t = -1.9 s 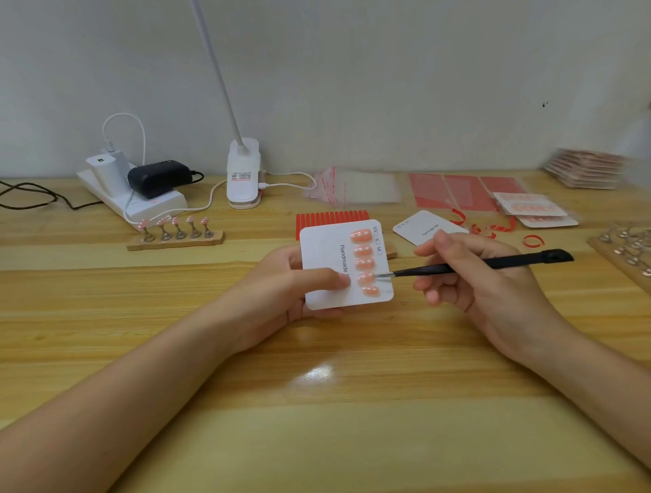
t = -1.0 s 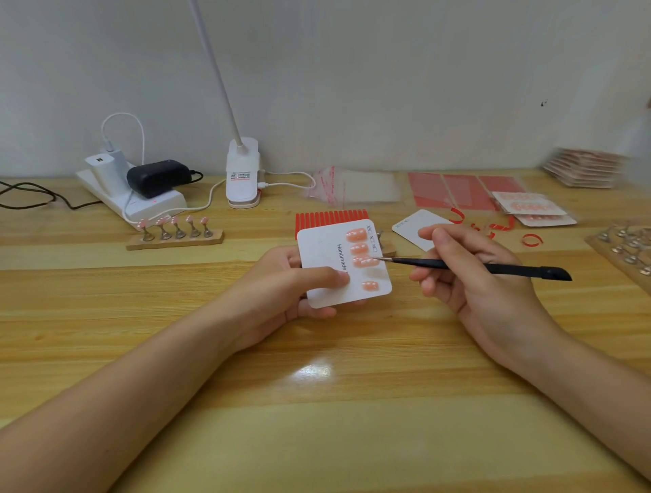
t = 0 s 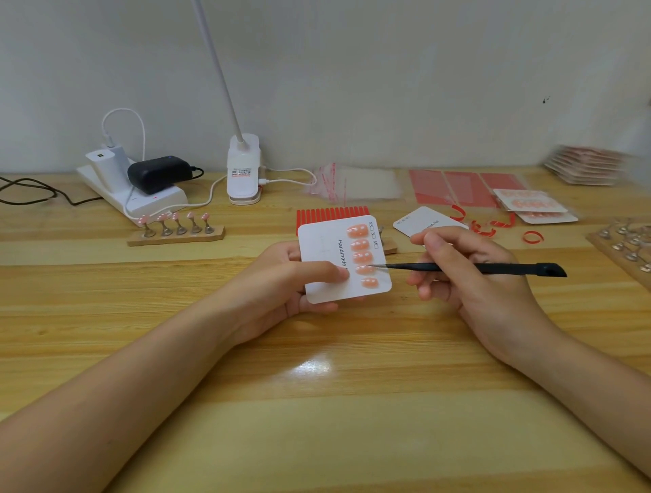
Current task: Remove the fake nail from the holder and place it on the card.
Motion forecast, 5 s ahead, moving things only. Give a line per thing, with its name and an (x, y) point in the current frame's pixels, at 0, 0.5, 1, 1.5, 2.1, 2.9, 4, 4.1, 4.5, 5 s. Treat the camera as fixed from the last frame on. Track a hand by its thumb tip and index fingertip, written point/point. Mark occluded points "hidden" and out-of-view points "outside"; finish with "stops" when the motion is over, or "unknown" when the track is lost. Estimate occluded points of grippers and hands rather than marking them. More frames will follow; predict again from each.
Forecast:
white nail display card: (344, 259) (348, 261) (356, 264) (344, 256) (344, 258) (347, 262) (345, 260) (345, 259) (346, 256) (351, 259)
black tweezers: (472, 268) (464, 261) (448, 274) (501, 256) (478, 267) (475, 264) (500, 253) (510, 239) (449, 275) (447, 278)
pink fake nail: (365, 269) (371, 274) (378, 278) (367, 268) (365, 269) (366, 274) (367, 273) (366, 269) (369, 267) (373, 271)
small pink fake nail: (370, 283) (375, 287) (382, 291) (371, 280) (371, 281) (372, 283) (370, 284) (370, 280) (373, 278) (376, 283)
left hand: (351, 281)/(359, 263) (355, 282)/(361, 261) (364, 285)/(372, 260) (352, 276)/(358, 257) (351, 277)/(357, 258) (351, 279)/(357, 257) (351, 282)/(355, 260) (351, 279)/(356, 259) (355, 275)/(360, 256) (357, 280)/(362, 257)
right hand: (430, 240)/(404, 243) (406, 242)/(416, 258) (372, 275)/(408, 264) (486, 187)/(407, 232) (435, 247)/(418, 267) (432, 248)/(423, 269) (467, 210)/(440, 246) (513, 183)/(442, 218) (376, 276)/(410, 269) (374, 281)/(406, 269)

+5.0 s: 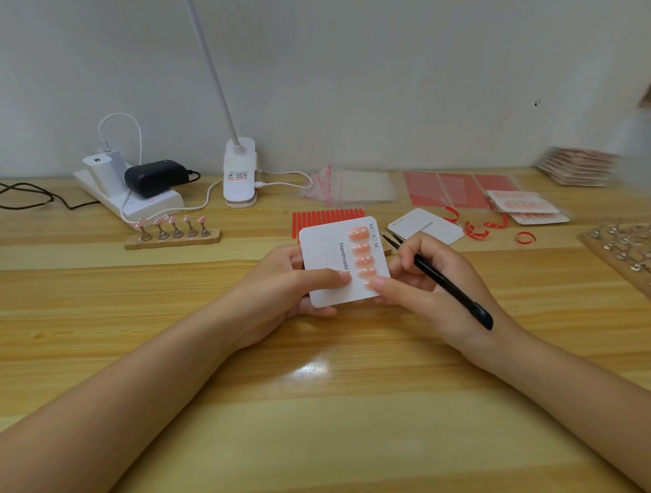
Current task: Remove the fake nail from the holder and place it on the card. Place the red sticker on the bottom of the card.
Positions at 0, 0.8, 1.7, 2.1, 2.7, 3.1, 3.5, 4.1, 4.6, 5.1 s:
white nail display card: (345, 261) (352, 279) (358, 288) (354, 278) (356, 277) (352, 272) (348, 267) (345, 288) (338, 306) (338, 306)
black tweezers: (439, 278) (509, 233) (457, 267) (446, 268) (436, 272) (435, 276) (434, 279) (460, 266) (421, 241) (431, 241)
pink fake nail: (367, 272) (371, 295) (377, 308) (374, 294) (375, 292) (373, 284) (370, 277) (361, 271) (344, 287) (344, 287)
small pink fake nail: (370, 285) (372, 308) (376, 321) (376, 307) (377, 304) (376, 296) (374, 286) (371, 271) (354, 285) (354, 285)
left hand: (351, 281)/(356, 259) (354, 297)/(365, 268) (361, 304)/(372, 275) (358, 296)/(368, 269) (360, 293)/(369, 265) (359, 288)/(363, 260) (358, 283)/(361, 266) (316, 264)/(323, 278) (295, 270)/(287, 292) (293, 261)/(301, 250)
right hand: (367, 283)/(399, 271) (507, 173)/(422, 204) (374, 256)/(408, 245) (373, 261)/(405, 246) (368, 272)/(398, 252) (366, 283)/(395, 258) (368, 284)/(397, 261) (399, 249)/(423, 243) (376, 246)/(399, 217) (383, 246)/(403, 224)

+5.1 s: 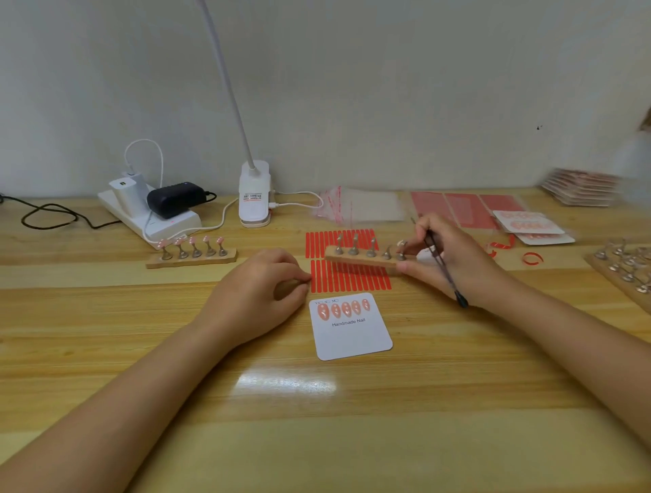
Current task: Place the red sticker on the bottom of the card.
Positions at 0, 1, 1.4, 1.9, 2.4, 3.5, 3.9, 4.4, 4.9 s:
black tweezers: (440, 262) (496, 216) (360, 239) (354, 255) (363, 226) (433, 270) (418, 289) (406, 303) (464, 268)
wooden nail holder with five metal pegs: (368, 258) (416, 251) stops
red sticker strip: (307, 245) (307, 245) (307, 245) (307, 245) (310, 241) (352, 241) (345, 238) (351, 231) (353, 250)
left hand: (307, 281)/(314, 269) (311, 281)/(309, 259) (310, 281)/(307, 259) (311, 281)/(306, 258) (310, 280)/(307, 259) (332, 247)/(341, 249) (337, 246)/(342, 252) (336, 248)/(334, 254) (333, 260)/(335, 264)
right hand: (393, 266)/(413, 246) (460, 168)/(439, 198) (307, 246)/(311, 238) (309, 256)/(320, 258) (321, 220)/(331, 230) (381, 234)/(391, 248) (363, 254)/(371, 267) (350, 267)/(358, 276) (419, 206)/(408, 243)

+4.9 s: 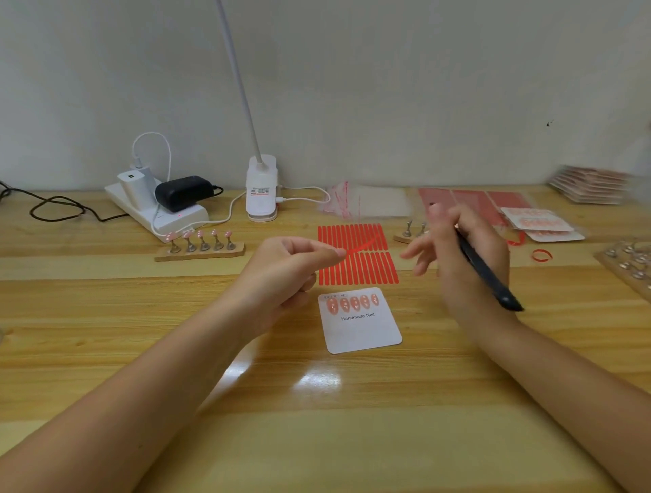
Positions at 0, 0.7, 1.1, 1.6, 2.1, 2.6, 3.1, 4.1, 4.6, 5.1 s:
black tweezers: (478, 262) (451, 262) (453, 260) (448, 265) (444, 299) (425, 315) (423, 316) (416, 321) (418, 320) (415, 326)
red sticker strip: (363, 245) (374, 261) (372, 255) (378, 264) (369, 295) (358, 324) (360, 326) stops
left hand: (344, 255)/(346, 258) (358, 266)/(356, 278) (356, 262)/(351, 275) (360, 266)/(354, 278) (349, 297)/(340, 309) (340, 322)/(332, 333) (343, 327)/(328, 335) (325, 323)/(312, 331) (338, 351)/(341, 342) (346, 350)/(338, 351)
right hand: (433, 200)/(421, 237) (399, 246)/(419, 241) (405, 242)/(419, 238) (396, 245)/(417, 244) (385, 284)/(408, 281) (375, 309)/(392, 303) (376, 312)/(394, 306) (372, 317)/(388, 311) stops

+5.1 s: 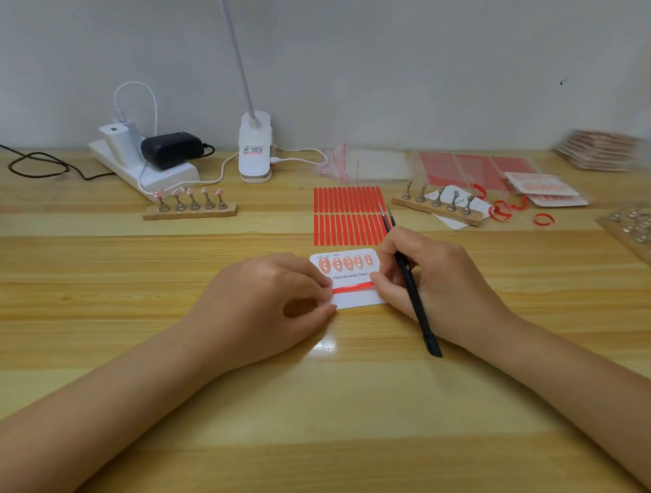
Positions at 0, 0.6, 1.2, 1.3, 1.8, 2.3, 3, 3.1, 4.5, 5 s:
white nail display card: (350, 278) (350, 278) (350, 278) (350, 278) (350, 278) (350, 278) (350, 278) (350, 278) (374, 235) (392, 220)
black tweezers: (411, 284) (404, 281) (396, 283) (396, 283) (416, 276) (384, 327) (421, 302) (426, 299) (464, 245) (490, 234)
red sticker strip: (353, 288) (353, 287) (352, 287) (352, 287) (358, 286) (358, 286) (358, 286) (358, 286) (376, 252) (392, 237)
pink fake nail: (358, 262) (358, 262) (358, 262) (358, 262) (358, 262) (358, 262) (358, 262) (358, 262) (385, 217) (406, 203)
small pink fake nail: (368, 259) (368, 259) (368, 259) (368, 259) (368, 259) (368, 259) (368, 259) (368, 259) (397, 213) (420, 201)
left hand: (339, 305)/(332, 308) (336, 305)/(334, 308) (336, 305)/(334, 307) (336, 304)/(334, 308) (335, 306)/(335, 308) (335, 304)/(333, 307) (336, 306)/(334, 308) (338, 305)/(333, 307) (336, 235)/(330, 244) (366, 250)/(370, 237)
right hand: (370, 276)/(384, 270) (377, 271)/(381, 271) (384, 277)/(379, 277) (384, 277)/(377, 277) (393, 270)/(399, 272) (350, 311)/(354, 306) (396, 281)/(409, 292) (398, 278)/(409, 288) (405, 236)/(433, 232) (428, 219)/(451, 221)

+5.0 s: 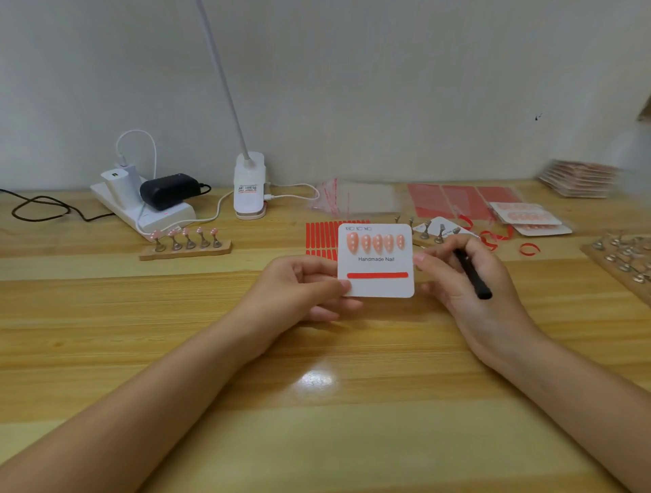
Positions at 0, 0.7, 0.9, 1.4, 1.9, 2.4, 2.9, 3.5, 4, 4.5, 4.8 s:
black tweezers: (471, 270) (438, 317) (437, 319) (436, 314) (434, 322) (431, 322) (457, 314) (414, 306) (418, 308) (416, 308) (409, 312)
left hand: (353, 288)/(357, 275) (350, 283)/(354, 280) (349, 282)/(355, 280) (349, 279)/(354, 276) (349, 281)/(351, 277) (351, 280)/(354, 279) (352, 278)/(348, 275) (366, 280)/(361, 283) stops
right hand: (412, 256)/(434, 257) (370, 295)/(368, 287) (371, 295)/(371, 292) (369, 289)/(375, 286) (364, 293)/(371, 294) (369, 290)/(376, 292) (393, 257)/(383, 263) (358, 279)/(383, 267) (370, 278)/(385, 270) (368, 277)/(386, 267) (359, 283)/(377, 269)

